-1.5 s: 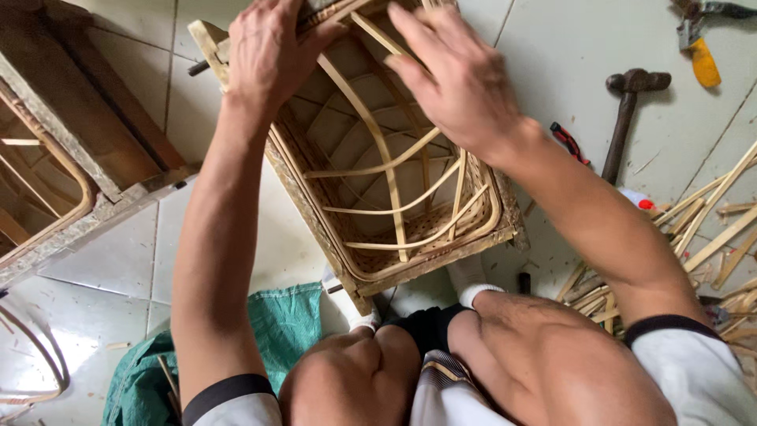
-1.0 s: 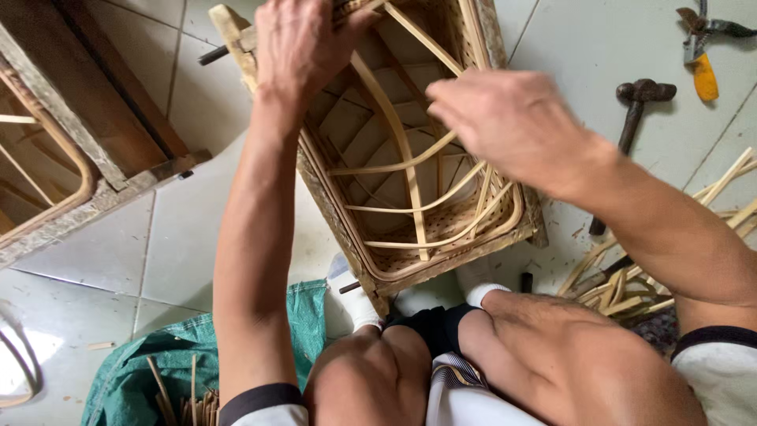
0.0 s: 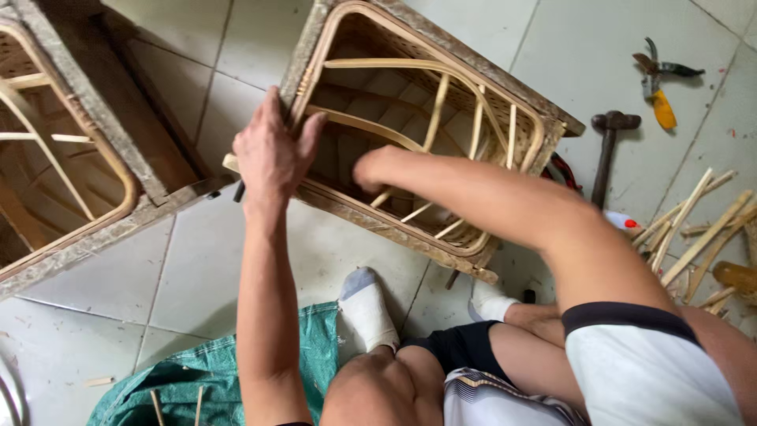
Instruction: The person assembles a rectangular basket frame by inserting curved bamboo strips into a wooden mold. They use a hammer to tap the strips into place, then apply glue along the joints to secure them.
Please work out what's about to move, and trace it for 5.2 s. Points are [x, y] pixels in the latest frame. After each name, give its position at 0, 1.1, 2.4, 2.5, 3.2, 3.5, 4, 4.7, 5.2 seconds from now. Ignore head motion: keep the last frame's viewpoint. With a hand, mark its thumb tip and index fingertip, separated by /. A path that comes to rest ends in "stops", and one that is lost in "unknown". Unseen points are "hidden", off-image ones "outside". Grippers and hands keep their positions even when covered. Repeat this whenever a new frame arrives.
wooden mold with woven basket: [408, 130] [422, 152] [437, 200] [437, 200] [437, 200] [437, 200] [430, 198] [426, 193] [422, 205]
thin bamboo strip: hidden [430, 189] [419, 211] [420, 210] [449, 210] [451, 220] [425, 221] [416, 220] [415, 217]
left hand: [320, 117]/[275, 89] [314, 180]/[277, 143] [382, 190]/[384, 160] [383, 182]/[392, 151] [373, 181]/[378, 159] [378, 181]/[382, 156] [400, 313]/[396, 273] [393, 306]/[391, 278] [364, 318]/[369, 287]
right hand: [374, 195]/[374, 191] [451, 64]/[451, 30] [411, 169]/[414, 144] [410, 170]/[415, 144] [445, 178]/[449, 153] [456, 187]/[461, 165] [424, 172]/[417, 160] [395, 174]/[390, 153] [409, 201]/[409, 207]

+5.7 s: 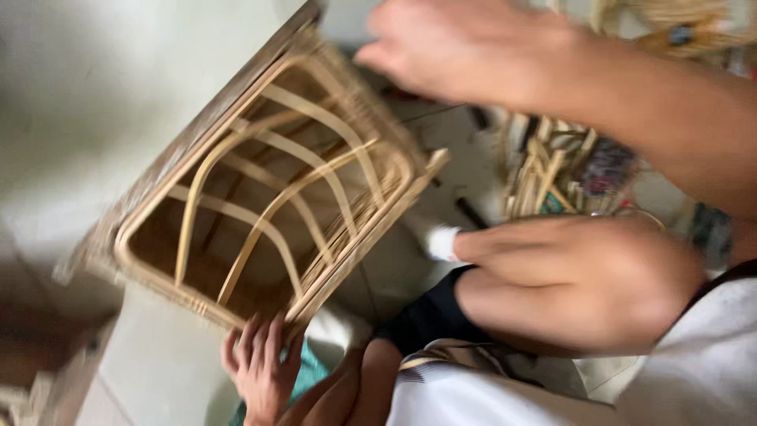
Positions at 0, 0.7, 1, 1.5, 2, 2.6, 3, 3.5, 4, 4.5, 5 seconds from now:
wooden mold with woven basket: [270, 189] [259, 190] [265, 189] [278, 178] [285, 171] [283, 172] [279, 170] [277, 171] [282, 176] [287, 183] [285, 189]
white glue bottle with red nozzle: [471, 79] [483, 77] [467, 38] [225, 99] [186, 126] [120, 93] [190, 131] [196, 132] [214, 110] [245, 81] [260, 76]
left hand: [297, 330]/[277, 314] [280, 338]/[289, 301] [287, 327]/[291, 294] [224, 292]/[183, 287] [229, 275]/[187, 267] [225, 276]/[184, 267] [224, 275]/[184, 269] [222, 275]/[183, 269] [225, 277]/[186, 271] [227, 283]/[188, 275] [228, 287]/[189, 279]
right hand: [376, 68]/[412, 66] [468, 71]/[484, 54] [452, 54]/[461, 32] [239, 119]/[208, 86] [186, 147]/[158, 124] [124, 118]/[107, 105] [199, 154]/[164, 123] [196, 149]/[180, 119] [211, 129]/[198, 101] [245, 100]/[230, 69] [262, 85]/[247, 59]

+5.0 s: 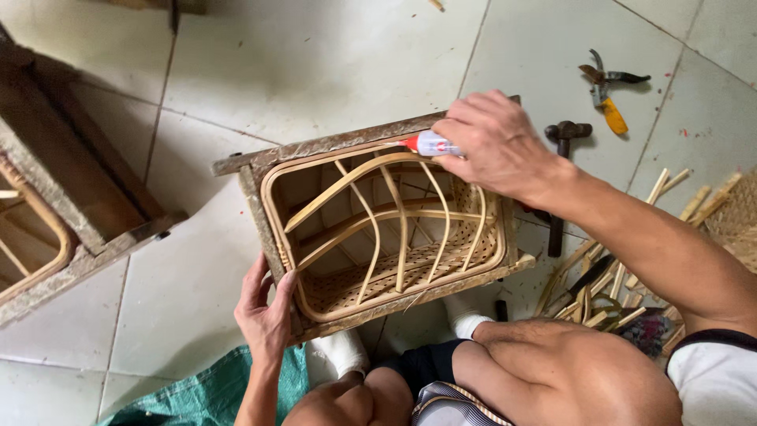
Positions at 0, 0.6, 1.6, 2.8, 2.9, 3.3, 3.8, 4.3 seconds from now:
wooden mold with woven basket: [381, 227] [375, 229] [368, 225] [360, 220] [359, 218] [355, 217] stops
white glue bottle with red nozzle: [433, 144] [455, 146] [502, 145] [506, 238] [504, 237] [503, 255] [510, 279] [507, 275]
left hand: [290, 277]/[264, 250] [282, 283]/[257, 257] [270, 283]/[249, 259] [278, 283]/[248, 260] [278, 282]/[247, 260] [276, 282]/[245, 259] [329, 318]/[310, 299] [343, 328]/[324, 302]
right hand: [436, 155]/[441, 133] [458, 156]/[463, 135] [500, 157]/[513, 135] [514, 236]/[503, 240] [510, 236]/[501, 241] [509, 253]/[502, 260] [517, 279]/[507, 278] [513, 274]/[505, 277]

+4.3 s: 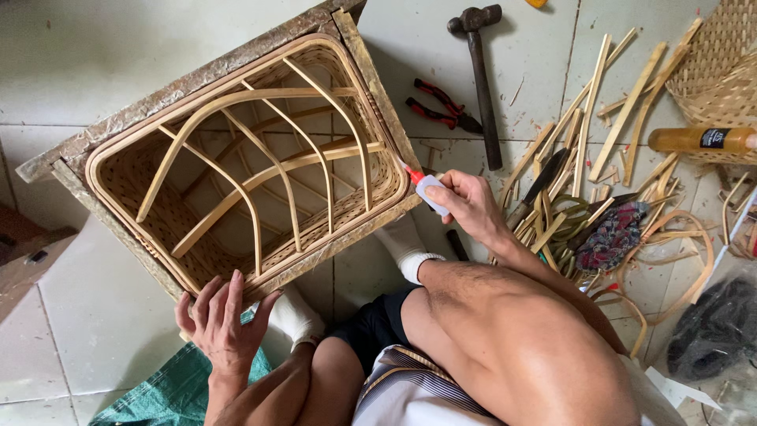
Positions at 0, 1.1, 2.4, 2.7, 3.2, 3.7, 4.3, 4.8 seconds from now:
wooden mold with woven basket: [251, 168] [250, 166] [275, 155] [277, 150] [274, 141] [277, 132] stops
white glue bottle with red nozzle: [432, 193] [425, 205] [364, 235] [336, 248] [310, 258] [281, 272] [258, 258] [151, 239]
left hand: [275, 292]/[238, 272] [266, 288]/[264, 274] [261, 297]/[161, 314] [262, 293]/[165, 310] [262, 289]/[165, 306] [263, 283]/[168, 300] [248, 288]/[179, 285] [216, 276]/[188, 258]
right hand: [434, 190]/[434, 197] [440, 217]/[429, 190] [374, 241]/[370, 223] [347, 255]/[341, 233] [322, 264]/[314, 244] [290, 276]/[283, 258] [264, 264]/[253, 242] [158, 218]/[130, 226]

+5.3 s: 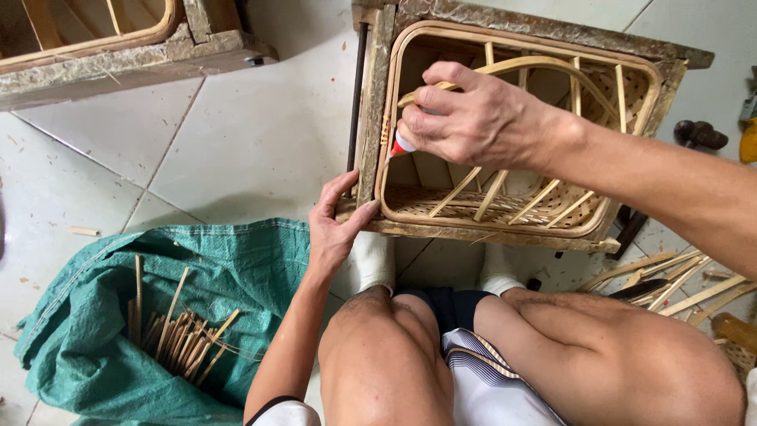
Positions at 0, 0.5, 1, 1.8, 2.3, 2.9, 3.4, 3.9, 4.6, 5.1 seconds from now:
wooden mold with woven basket: [511, 130] [511, 130] [510, 131] [507, 136] [503, 144] [497, 150] [484, 157] [476, 158] [474, 161] [459, 160]
white glue bottle with red nozzle: [406, 140] [412, 103] [427, 48] [454, 10] [497, 54] [537, 59] [564, 71] [587, 80] [629, 77] [617, 97]
left hand: [373, 206]/[357, 176] [373, 208]/[358, 176] [372, 209]/[357, 177] [371, 211]/[357, 178] [370, 213]/[356, 180] [369, 215]/[356, 182] [363, 218]/[352, 185] [360, 219]/[347, 184] [357, 220]/[345, 185] [344, 223]/[333, 189]
right hand: [420, 126]/[409, 119] [428, 86]/[411, 79] [441, 28]/[426, 21] [471, 1]/outside [491, 73]/[513, 37] [525, 76]/[554, 46] [557, 83]/[585, 57] [580, 91]/[608, 68] [618, 93]/[643, 69] [612, 111]/[638, 86]

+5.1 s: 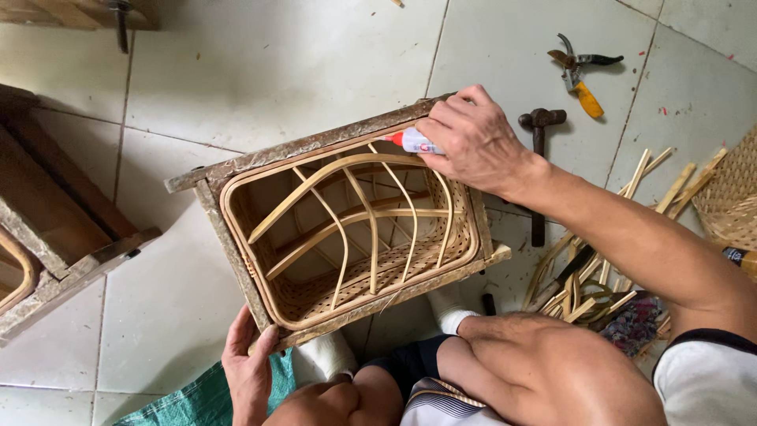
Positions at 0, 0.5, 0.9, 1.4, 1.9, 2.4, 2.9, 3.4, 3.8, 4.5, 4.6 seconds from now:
wooden mold with woven basket: [352, 225] [345, 225] [344, 225] [339, 222] [340, 221] [341, 222] [335, 215] [336, 215] [335, 214] [329, 210] [329, 210]
white glue bottle with red nozzle: [416, 141] [488, 140] [470, 136] [473, 198] [474, 198] [481, 220] [488, 245] [495, 269] [508, 276] [495, 281] [496, 283]
left hand: [271, 331]/[253, 304] [243, 308]/[225, 278] [252, 282]/[222, 266] [266, 283]/[213, 268] [266, 283]/[212, 269] [263, 283]/[223, 277] [306, 328]/[282, 317] [325, 333]/[292, 322] [321, 338]/[257, 333] [303, 335]/[216, 351] [306, 335]/[216, 352]
right hand: [420, 151]/[425, 128] [482, 155]/[491, 130] [473, 145]/[482, 124] [483, 197]/[471, 203] [480, 197]/[473, 207] [487, 216]/[480, 229] [495, 242]/[485, 251] [501, 265]/[487, 273] [506, 291]/[507, 271] [505, 295]/[502, 270] [502, 294]/[501, 271]

